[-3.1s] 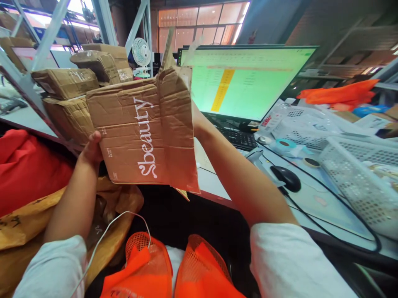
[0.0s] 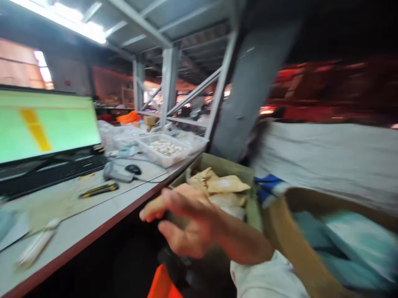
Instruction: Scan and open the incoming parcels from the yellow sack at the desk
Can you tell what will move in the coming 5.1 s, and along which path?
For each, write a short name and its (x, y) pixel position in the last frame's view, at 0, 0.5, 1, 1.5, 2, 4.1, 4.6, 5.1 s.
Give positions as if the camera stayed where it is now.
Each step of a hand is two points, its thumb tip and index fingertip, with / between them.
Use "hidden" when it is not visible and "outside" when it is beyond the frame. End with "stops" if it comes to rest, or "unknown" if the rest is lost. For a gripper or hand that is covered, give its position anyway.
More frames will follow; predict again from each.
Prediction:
grey barcode scanner: (117, 172) (117, 172) (112, 171) (113, 171) (99, 163) (109, 175) stops
right hand: (160, 224)/(147, 188) (100, 285)/(33, 252) (115, 169)/(115, 159) (115, 174)/(118, 171) (98, 172)/(104, 170) (137, 160)/(139, 161) (110, 178)/(115, 169) (114, 177)/(119, 172)

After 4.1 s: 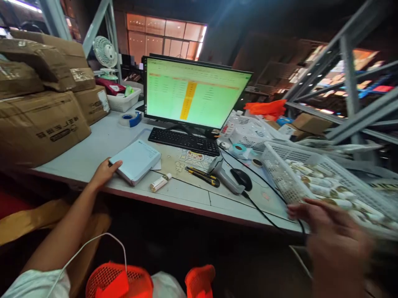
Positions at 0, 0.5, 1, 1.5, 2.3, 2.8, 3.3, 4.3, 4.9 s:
white and light blue product box: (136, 161) (143, 163) (147, 158) (148, 159) (186, 176) hidden hidden hidden hidden
grey barcode scanner: (224, 175) (216, 167) (215, 166) (193, 176) (226, 171) (226, 171) (226, 171) (215, 164) (211, 150)
white sachet: hidden hidden hidden hidden hidden hidden hidden (157, 160) (168, 154)
white printed card: (157, 165) (157, 165) (157, 165) (157, 165) (157, 165) (157, 165) (147, 163) (150, 163) (153, 166)
left hand: (123, 161)/(119, 162) (126, 170)/(121, 154) (138, 166)/(122, 142) (139, 168)/(129, 154) (160, 178)/(164, 161) (167, 166)/(166, 148) (141, 169)/(139, 157) (155, 167)/(153, 156) (172, 163)/(167, 159)
right hand: (283, 192)/(277, 191) (214, 172)/(221, 165) (216, 173)/(222, 171) (196, 188)/(197, 178) (208, 200)/(215, 162) unknown

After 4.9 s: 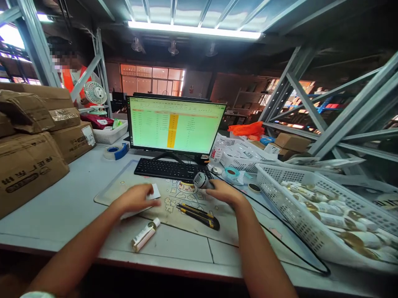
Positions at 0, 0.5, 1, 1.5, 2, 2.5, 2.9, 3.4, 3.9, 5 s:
grey barcode scanner: (201, 181) (197, 196) (192, 198) (192, 198) (192, 196) (191, 198) (188, 207) (198, 186) (207, 199) (207, 199)
small white bottle: (145, 235) (157, 187) (163, 196) (163, 196) (162, 205) (162, 205) (162, 205) (162, 205) (162, 205) (137, 181)
white sachet: (154, 191) (150, 199) (150, 199) (150, 199) (145, 192) (157, 187) (163, 188) (147, 184) (135, 195) (140, 197)
white printed card: (134, 212) (159, 205) stops
left hand: (159, 204)/(153, 197) (152, 185)/(149, 184) (156, 196)/(158, 199) (156, 196)/(162, 192) (139, 192)/(137, 192) (152, 183)/(154, 184) (161, 190)/(160, 189) (144, 181)/(145, 182) (133, 186)/(131, 177) (139, 181)/(136, 176)
right hand: (208, 191)/(207, 189) (194, 205)/(193, 197) (190, 209)/(187, 196) (191, 208)/(189, 198) (191, 206)/(190, 196) (191, 207)/(188, 197) (191, 215)/(190, 212) (199, 195)/(203, 194) (230, 197)/(232, 189) (239, 208)/(235, 201)

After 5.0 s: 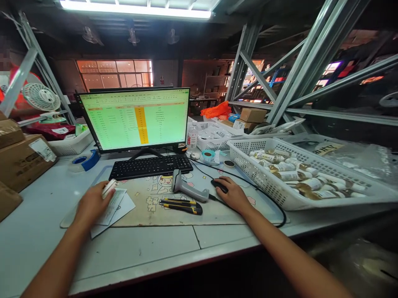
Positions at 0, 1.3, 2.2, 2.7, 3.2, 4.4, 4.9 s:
small white bottle: (108, 189) (105, 195) (101, 200) (99, 202) (99, 202) (104, 198) (104, 198)
left hand: (112, 188)/(109, 183) (110, 195)/(105, 190) (125, 185)/(123, 179) (172, 177)/(172, 178) (173, 175)/(175, 175) (102, 187)/(103, 188) (103, 189)/(104, 190)

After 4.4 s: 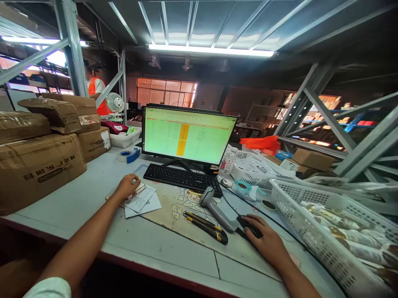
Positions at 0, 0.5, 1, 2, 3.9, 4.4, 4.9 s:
grey barcode scanner: (216, 209) (216, 209) (216, 209) (216, 209) hidden hidden (202, 210)
left hand: (139, 180)/(139, 181) (139, 182)/(139, 183) (140, 194)/(135, 190) (145, 210)/(146, 194) unknown
right hand: (245, 226)/(240, 217) (245, 226)/(243, 216) (245, 225)/(246, 217) (288, 184)/(281, 191) unknown

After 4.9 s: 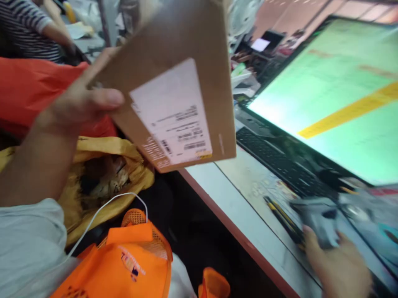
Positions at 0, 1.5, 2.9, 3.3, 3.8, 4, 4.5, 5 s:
grey barcode scanner: (318, 219) (381, 244) outside stops
yellow and black utility knife: (285, 222) (285, 222) (283, 203) (323, 214) (313, 197) (313, 195) (328, 225) (313, 222)
small taped brown parcel with label: (174, 91) (261, 147) (250, 176) (248, 175) (249, 176) (251, 176) (259, 182) (258, 145)
left hand: (116, 69)/(138, 62) (227, 160)/(223, 118) (222, 181)/(223, 164) (220, 180)/(223, 164) (219, 179)/(222, 162) (221, 180)/(223, 163) (219, 182)/(230, 150) (223, 153)/(261, 121)
right hand: (298, 225)/(329, 219) (327, 234)/(343, 240) (299, 209)/(286, 206) (322, 198)/(308, 189) (315, 200)/(318, 179) (315, 198)/(317, 179) (321, 225)/(323, 199) (316, 211)/(327, 185)

